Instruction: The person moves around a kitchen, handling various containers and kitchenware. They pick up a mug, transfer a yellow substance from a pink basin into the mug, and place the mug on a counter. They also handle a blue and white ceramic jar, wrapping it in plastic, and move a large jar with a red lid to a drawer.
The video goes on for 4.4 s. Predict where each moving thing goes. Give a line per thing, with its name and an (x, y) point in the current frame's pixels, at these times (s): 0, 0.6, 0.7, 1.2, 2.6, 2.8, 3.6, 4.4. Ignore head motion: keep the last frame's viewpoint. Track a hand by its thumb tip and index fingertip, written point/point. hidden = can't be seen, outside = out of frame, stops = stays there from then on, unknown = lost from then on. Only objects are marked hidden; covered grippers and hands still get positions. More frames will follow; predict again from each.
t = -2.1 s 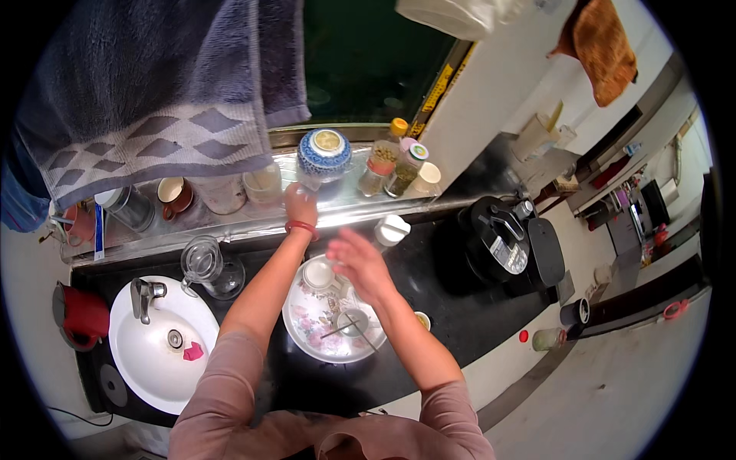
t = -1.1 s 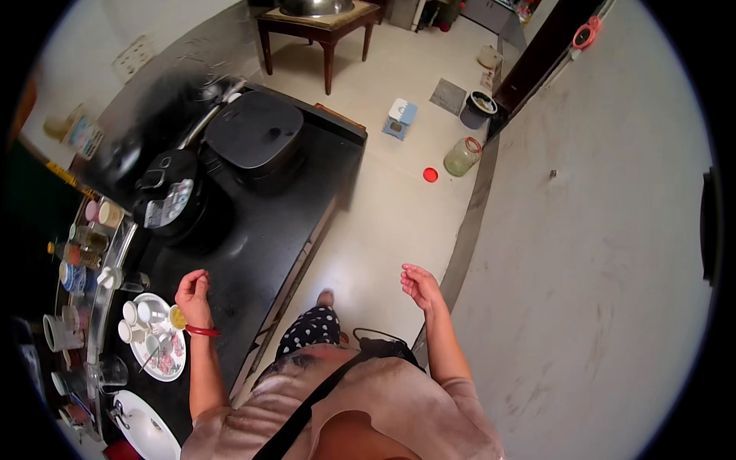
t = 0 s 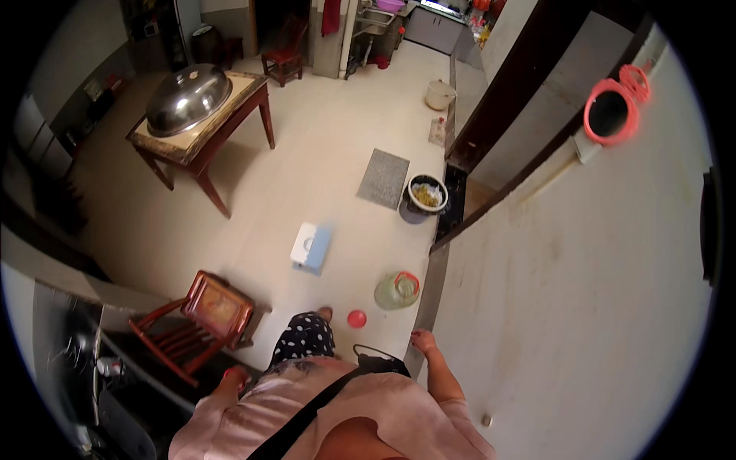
left hand: (254, 377)/(252, 377) (328, 160)/(327, 161) (340, 143)/(338, 143) (309, 182)/(306, 186) (363, 82)/(361, 83) (389, 53)/(387, 54) (399, 52)/(399, 53) (408, 19)/(406, 20)
right hand: (411, 333)/(411, 332) (433, 259)/(432, 262) (435, 246)/(433, 249) (428, 139)/(427, 141) (438, 71)/(437, 73) (441, 65)/(442, 67) (436, 38)/(437, 40) outside

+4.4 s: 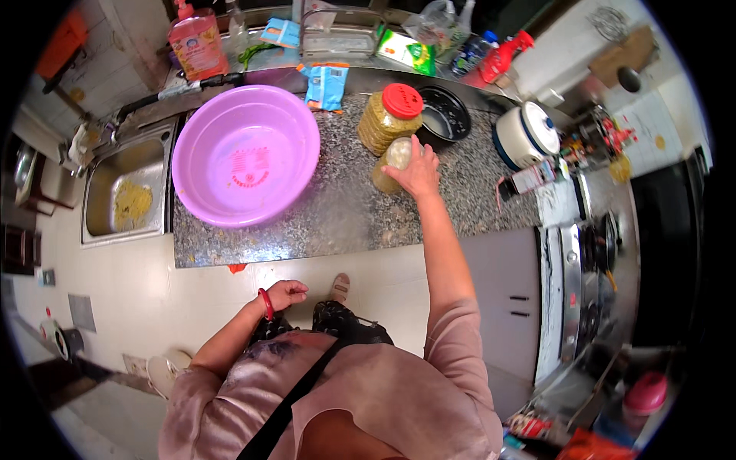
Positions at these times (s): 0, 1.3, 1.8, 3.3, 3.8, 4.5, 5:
small glass jar of pickles with a whitish lid: (393, 166) (340, 237) (283, 285) (267, 322) (220, 357) (186, 408) (118, 394)
left hand: (304, 297)/(307, 291) (324, 226)/(319, 206) (295, 238)/(294, 242) (248, 291)/(266, 281) (209, 333)/(213, 322) (185, 404)/(175, 386) (124, 387)/(118, 376)
right hand: (389, 172)/(418, 137) (365, 254)/(360, 187) (323, 289)/(296, 223) (292, 339)/(248, 295) (230, 380)/(182, 351) (190, 425)/(154, 422) (118, 408)/(94, 398)

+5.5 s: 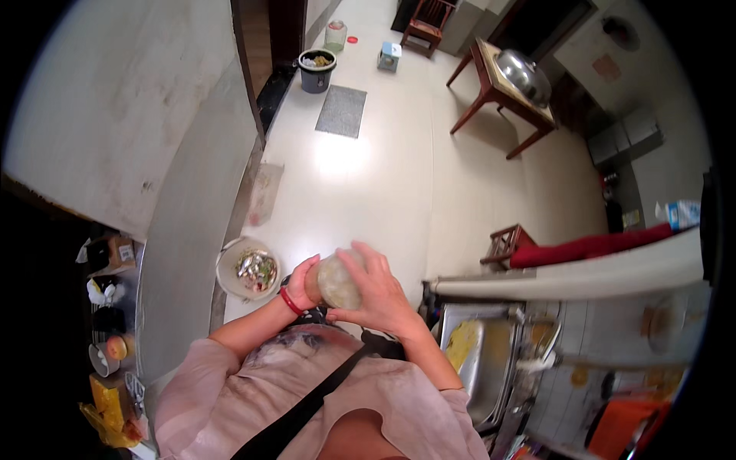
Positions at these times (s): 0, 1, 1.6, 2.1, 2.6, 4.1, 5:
small glass jar of pickles with a whitish lid: (337, 282) (377, 47) (376, 13) outside outside outside outside
left hand: (320, 255)/(344, 255) (370, 29)/(384, 30) (366, 2)/(374, 1) outside outside outside outside
right hand: (333, 313)/(341, 251) (466, 160)/(471, 163) (439, 67)/(439, 69) (441, 47)/(442, 51) outside outside outside

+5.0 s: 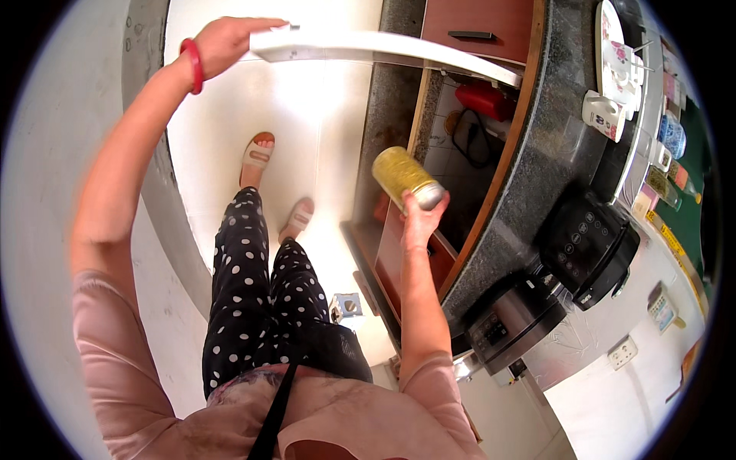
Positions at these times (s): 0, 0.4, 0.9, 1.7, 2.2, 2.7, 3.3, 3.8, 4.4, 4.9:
small glass jar of pickles with a whitish lid: (407, 179) (443, 153) (466, 132) (459, 124) hidden hidden hidden hidden hidden hidden
left hand: (263, 43)/(278, 31) (243, 82)/(243, 56) (247, 207)/(248, 205) (232, 206)/(233, 205) (331, 335)/(334, 328) outside outside (378, 454)/(378, 453) (359, 443)/(359, 444) (345, 440)/(346, 441)
right hand: (408, 193)/(443, 192) (450, 153)/(477, 168) (487, 128)/(497, 137) (349, 229)/(354, 220) (311, 348)/(305, 341) (299, 379)/(295, 375) (309, 391)/(309, 386) (315, 411)/(315, 405) (311, 424)/(311, 421) (309, 425)/(309, 424)

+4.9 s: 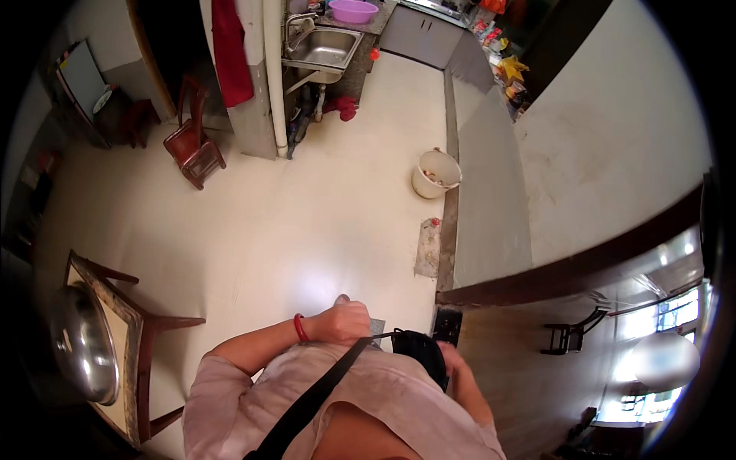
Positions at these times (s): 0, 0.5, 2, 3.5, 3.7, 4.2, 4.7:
large pickle jar with a red lid: hidden outside outside outside (379, 5) (396, 2) (405, 4)
left hand: (365, 339)/(363, 336) (395, 168)/(398, 165) (412, 28)/(410, 29) (374, 15)/(374, 16) (376, 16)/(377, 19) (390, 16)/(387, 11) (407, 15)/(398, 12)
right hand: (430, 347)/(426, 350) (408, 200)/(404, 206) (422, 46)/(421, 48) outside outside outside outside

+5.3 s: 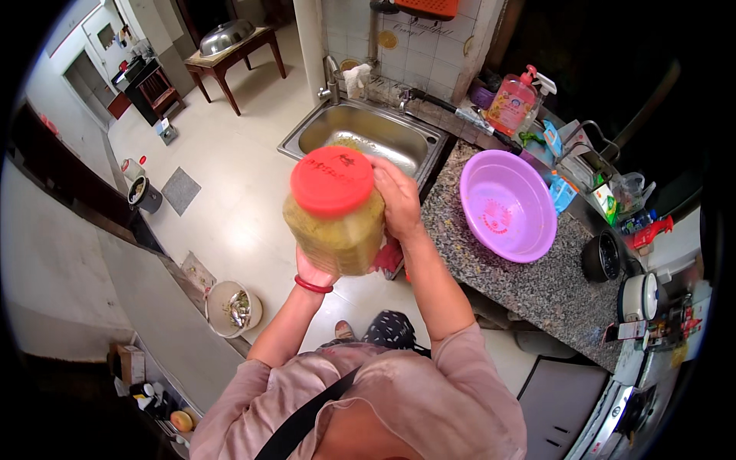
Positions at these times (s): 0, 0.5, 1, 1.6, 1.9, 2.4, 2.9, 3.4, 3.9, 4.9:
large pickle jar with a red lid: (335, 210) (300, 158) (264, 129) (263, 97) (273, 94) (291, 91) (306, 86) (307, 79) (314, 77) (297, 104)
white dishcloth: (357, 78) (357, 78) (351, 74) (319, 66) (272, 54) (320, 85) (327, 83) (290, 44) (294, 41) (356, 57)
left hand: (305, 225)/(335, 211) (279, 171)/(310, 158) (250, 139)/(275, 127) (248, 107)/(269, 97) (261, 102)/(277, 94) (269, 98)/(286, 91) (282, 95)/(300, 89) (290, 100)/(309, 92) (304, 104)/(323, 95) (282, 121)/(295, 113)
right hand: (377, 170)/(362, 158) (329, 112)/(323, 118) (355, 89)/(366, 83) (339, 81)/(341, 78) (277, 73)/(288, 63) (311, 103)/(322, 100) (316, 111)/(329, 103) (298, 75)/(300, 64) (290, 71)/(291, 68) (364, 73)/(368, 65)

